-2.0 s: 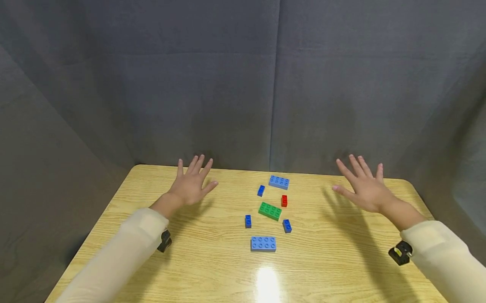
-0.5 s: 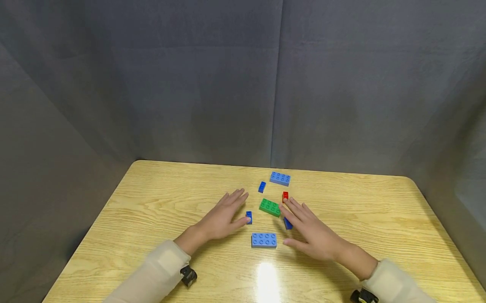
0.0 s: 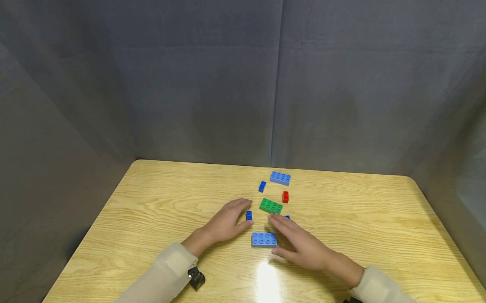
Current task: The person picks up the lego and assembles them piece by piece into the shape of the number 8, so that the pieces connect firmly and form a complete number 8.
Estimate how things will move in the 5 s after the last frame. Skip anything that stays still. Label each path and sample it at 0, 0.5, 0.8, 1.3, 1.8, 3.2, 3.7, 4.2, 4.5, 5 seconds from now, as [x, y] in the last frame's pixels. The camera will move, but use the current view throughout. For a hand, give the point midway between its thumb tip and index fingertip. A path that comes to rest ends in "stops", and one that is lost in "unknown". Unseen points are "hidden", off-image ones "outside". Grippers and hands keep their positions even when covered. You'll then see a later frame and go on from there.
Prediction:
small dark blue lego brick: [249, 216] [249, 216] [249, 216] [249, 217] [250, 218] [254, 234] stops
left hand: [253, 207] [253, 212] [253, 212] [253, 212] [254, 215] [259, 230] stops

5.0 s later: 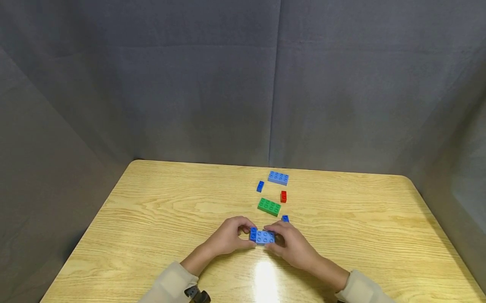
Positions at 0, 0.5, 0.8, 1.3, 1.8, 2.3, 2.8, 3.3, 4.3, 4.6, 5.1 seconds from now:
small dark blue lego brick: [286, 219] [286, 219] [286, 219] [286, 221] [286, 221] [286, 221] [281, 223] [274, 232] [272, 236] stops
right hand: [264, 231] [279, 211] [282, 213] [281, 218] [281, 216] [282, 216] [277, 219] [270, 227] [268, 231] stops

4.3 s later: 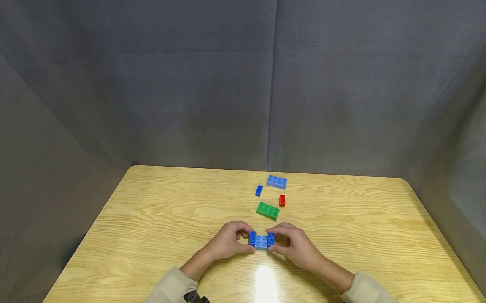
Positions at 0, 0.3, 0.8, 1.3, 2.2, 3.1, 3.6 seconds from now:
left hand: [256, 237] [256, 238] [256, 237] [256, 238] [255, 219] [269, 202] [267, 206]

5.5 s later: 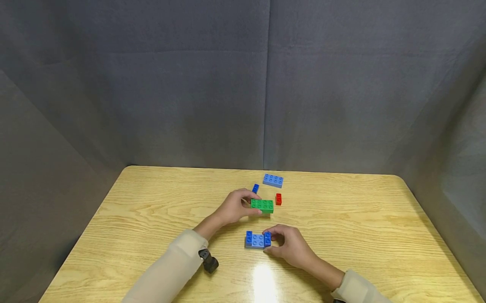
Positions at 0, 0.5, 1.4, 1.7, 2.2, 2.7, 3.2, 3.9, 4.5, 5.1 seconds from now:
large green lego brick: [262, 206] [261, 208] [259, 231] [256, 235] stops
left hand: [262, 203] [260, 205] [258, 227] [256, 231] [257, 232] [258, 232] [258, 233] stops
right hand: [263, 237] [263, 237] [265, 240] [264, 238] [264, 239] [265, 239] [264, 239] [264, 238] [264, 239] [272, 223]

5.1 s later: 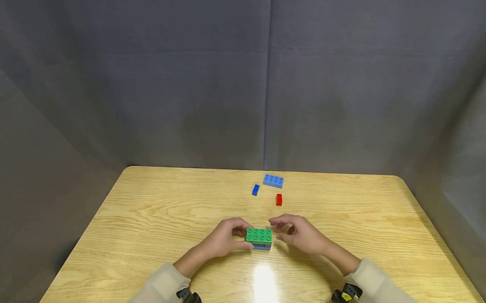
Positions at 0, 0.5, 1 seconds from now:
right hand: [272, 223] [279, 196] [278, 193]

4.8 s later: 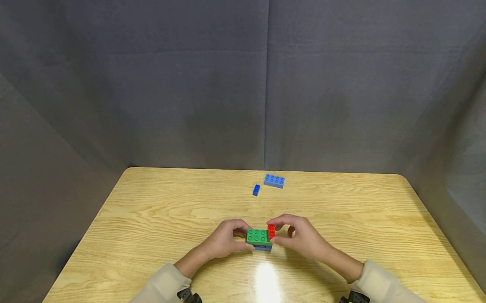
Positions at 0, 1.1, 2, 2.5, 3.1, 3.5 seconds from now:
left hand: [255, 236] [255, 237] [255, 237] [254, 234] [248, 195] [254, 182]

